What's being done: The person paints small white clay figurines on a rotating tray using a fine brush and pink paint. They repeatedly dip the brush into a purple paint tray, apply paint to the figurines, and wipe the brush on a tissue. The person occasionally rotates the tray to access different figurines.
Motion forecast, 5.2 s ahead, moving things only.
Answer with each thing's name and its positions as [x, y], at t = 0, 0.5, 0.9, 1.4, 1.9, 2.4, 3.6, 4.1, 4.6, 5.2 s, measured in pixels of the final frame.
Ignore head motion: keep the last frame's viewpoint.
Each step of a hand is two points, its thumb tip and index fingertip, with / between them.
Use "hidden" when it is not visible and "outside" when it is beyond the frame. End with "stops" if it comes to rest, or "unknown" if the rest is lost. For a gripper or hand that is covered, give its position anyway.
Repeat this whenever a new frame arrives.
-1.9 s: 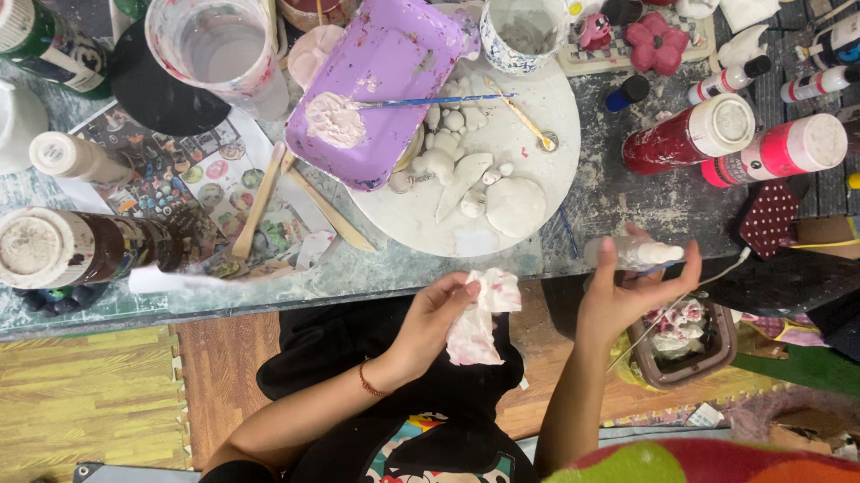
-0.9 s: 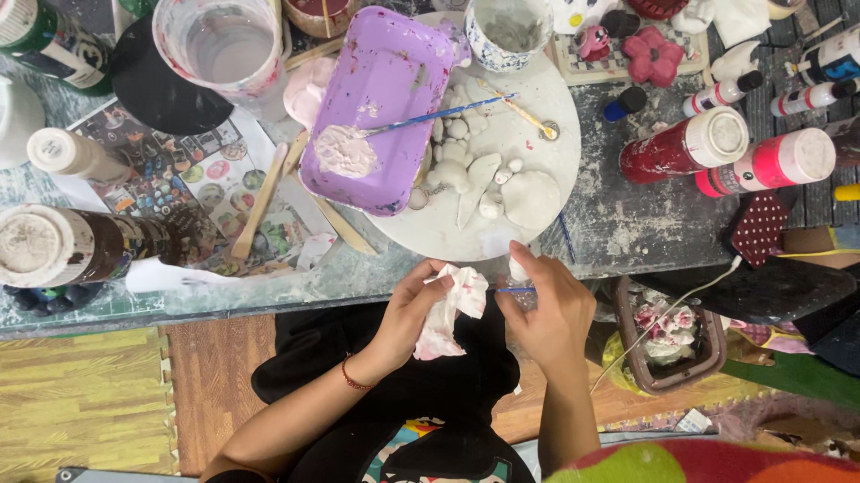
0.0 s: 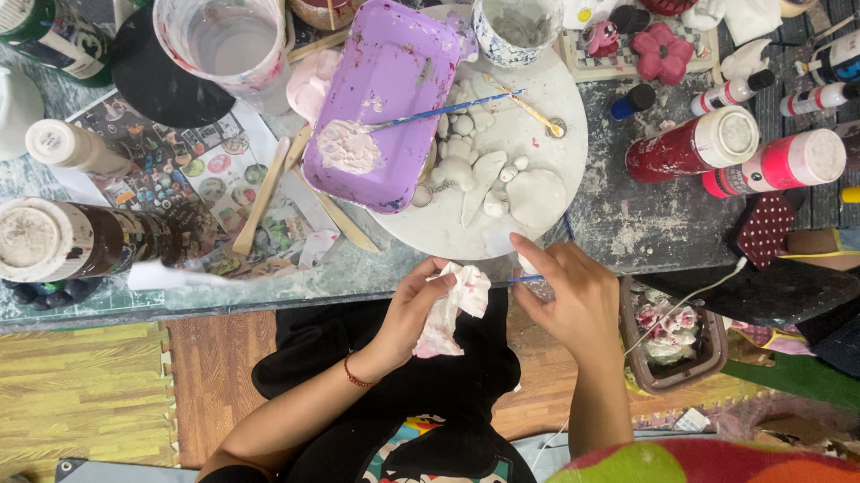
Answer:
crumpled white tissue: [451, 306] [456, 306] [459, 303] [465, 298] [488, 313] [478, 277] stops
fine blue paintbrush: [524, 279] [544, 285] [560, 290] [580, 297] [575, 299] [584, 290] [579, 263] [572, 241] [584, 238] [572, 238]
small clear spray bottle: [533, 272] [637, 252] [649, 235] stops
left hand: [451, 278]/[467, 268] [463, 287]/[464, 267] [469, 285]/[470, 255] [474, 280]/[474, 249] [481, 322]/[495, 300] [465, 294]/[480, 271] stops
right hand: [522, 278]/[518, 234] [603, 244]/[696, 233] [657, 263]/[715, 259] [573, 284]/[557, 267] [559, 276]/[549, 270] [562, 261]/[552, 263] [555, 237]/[544, 250] [547, 225]/[540, 239] [555, 217]/[548, 233] [542, 220]/[540, 233]

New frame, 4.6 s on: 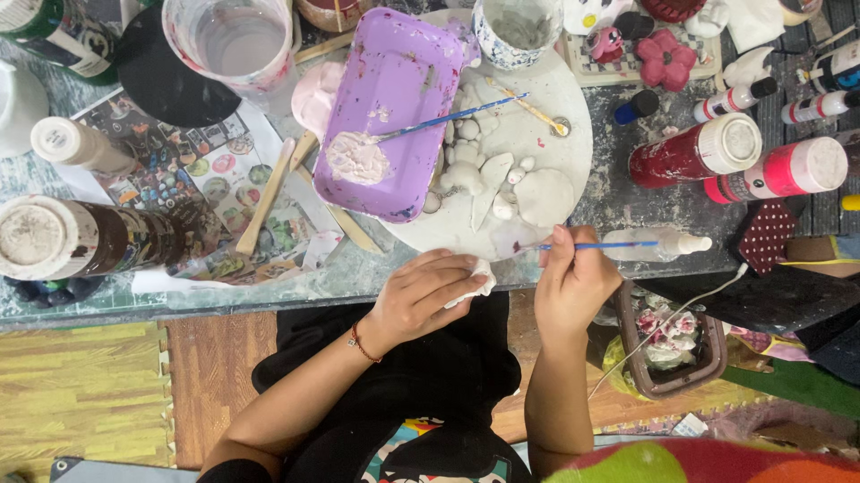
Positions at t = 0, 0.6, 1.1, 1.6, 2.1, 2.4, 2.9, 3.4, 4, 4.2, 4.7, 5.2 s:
fine blue paintbrush: [589, 246] [577, 246] [578, 252] [584, 247] [576, 252] [572, 253] [583, 248] [599, 251] [594, 255] [595, 247] [600, 248] [603, 288]
right hand: [559, 225]/[552, 240] [547, 228]/[544, 240] [556, 233]/[545, 244] [555, 230]/[547, 240] [547, 233]/[541, 246] [548, 233]/[542, 245] [554, 231]/[546, 239] [572, 235]/[558, 242] [569, 237]/[554, 245] [569, 233]/[554, 241] [575, 233]/[556, 241] [581, 267]/[563, 263]

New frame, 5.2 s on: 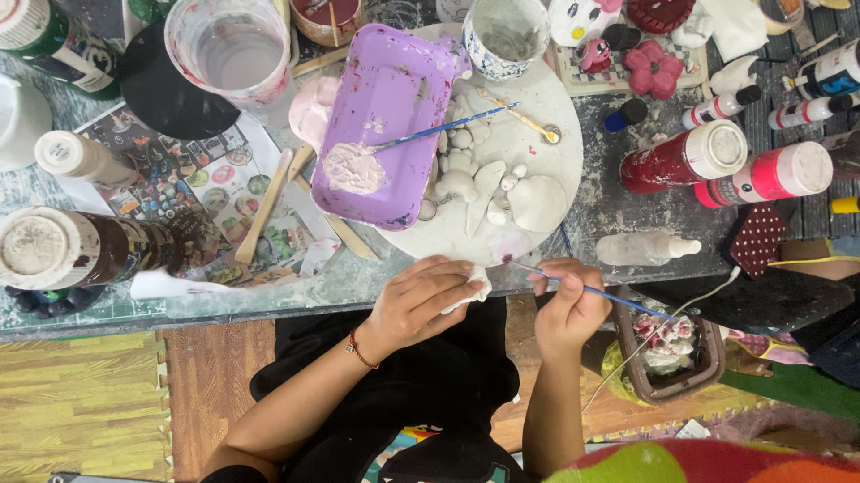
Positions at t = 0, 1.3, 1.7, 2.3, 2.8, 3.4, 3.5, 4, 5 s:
crumpled white tissue: [476, 286] [475, 288] [457, 301] [416, 299] [444, 294] [464, 293] stops
fine blue paintbrush: [597, 291] [586, 304] [604, 275] [280, 7] [472, 77] [587, 308] [583, 303] [578, 255] [568, 256]
left hand: [466, 300]/[477, 285] [465, 302]/[477, 285] [456, 304]/[462, 291] [412, 290]/[412, 280] [439, 298]/[443, 286] [452, 305]/[464, 290] [452, 304]/[464, 290] [453, 301]/[464, 289] [451, 296]/[464, 284]
right hand: [575, 271]/[557, 268] [563, 281]/[561, 280] [589, 255]/[586, 259] [232, 47]/[248, 39] [455, 83]/[446, 85] [565, 290]/[571, 285] [562, 285]/[567, 282] [555, 246]/[558, 250] [546, 242]/[551, 244]

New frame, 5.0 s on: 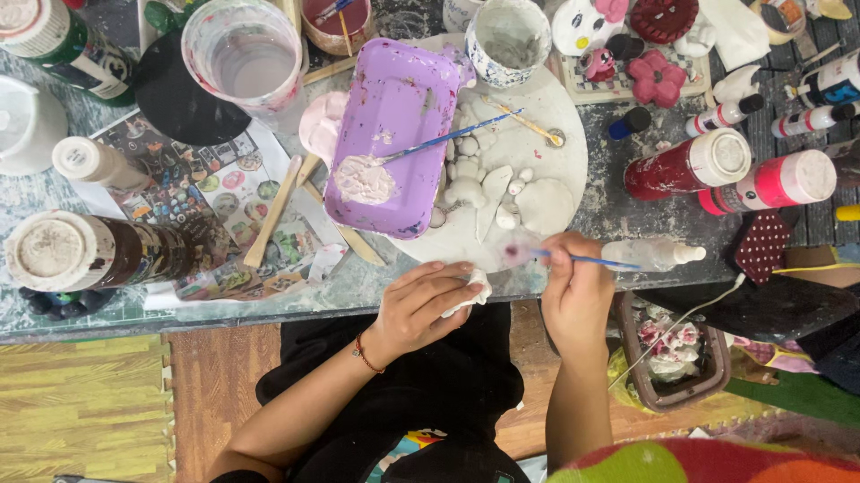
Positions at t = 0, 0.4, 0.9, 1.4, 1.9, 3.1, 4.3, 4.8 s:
fine blue paintbrush: [580, 259] [573, 259] [575, 248] [584, 263] [590, 248] [584, 265] [589, 298] [586, 297]
right hand: [559, 245]/[563, 247] [553, 245]/[556, 247] [551, 240]/[556, 241] [565, 252]/[566, 252] [565, 239]/[570, 247] [563, 252]/[563, 254] [566, 280]/[563, 274] [572, 283]/[578, 283]

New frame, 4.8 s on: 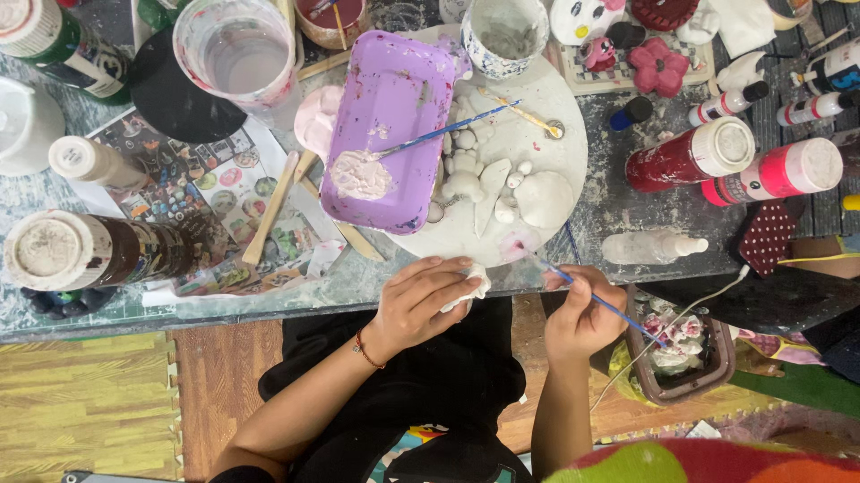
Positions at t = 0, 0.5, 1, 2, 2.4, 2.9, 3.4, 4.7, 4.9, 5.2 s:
fine blue paintbrush: [591, 295] [580, 309] [588, 305] [595, 252] [577, 234] [574, 236] [563, 230] [573, 244] [573, 241] [569, 249]
right hand: [577, 281]/[583, 281] [569, 293]/[563, 283] [576, 291]/[570, 282] [573, 236]/[569, 251] [555, 222]/[559, 243] [556, 222]/[562, 239] [547, 220]/[560, 229] [550, 229]/[558, 245] stops

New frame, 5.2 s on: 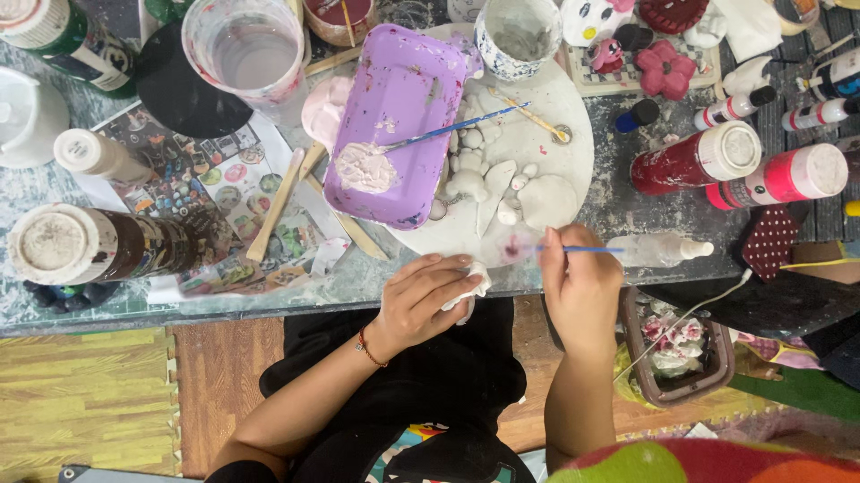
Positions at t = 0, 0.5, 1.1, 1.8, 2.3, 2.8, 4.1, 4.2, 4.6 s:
fine blue paintbrush: [572, 248] [576, 247] [573, 255] [583, 265] [591, 280] [586, 295] [579, 299] stops
left hand: [464, 288]/[477, 277] [464, 287]/[476, 276] [464, 287]/[475, 276] [463, 286]/[474, 277] [463, 286]/[474, 275] [464, 285]/[474, 275] [463, 285]/[474, 275] [463, 285]/[474, 274] [458, 283]/[466, 264]
right hand: [553, 230]/[562, 245] [555, 231]/[561, 248] [555, 235]/[560, 249] [560, 242]/[557, 250] [576, 262]/[583, 263] [572, 280]/[582, 279] [584, 291]/[580, 299] [587, 291]/[582, 302] [596, 294]/[589, 302]

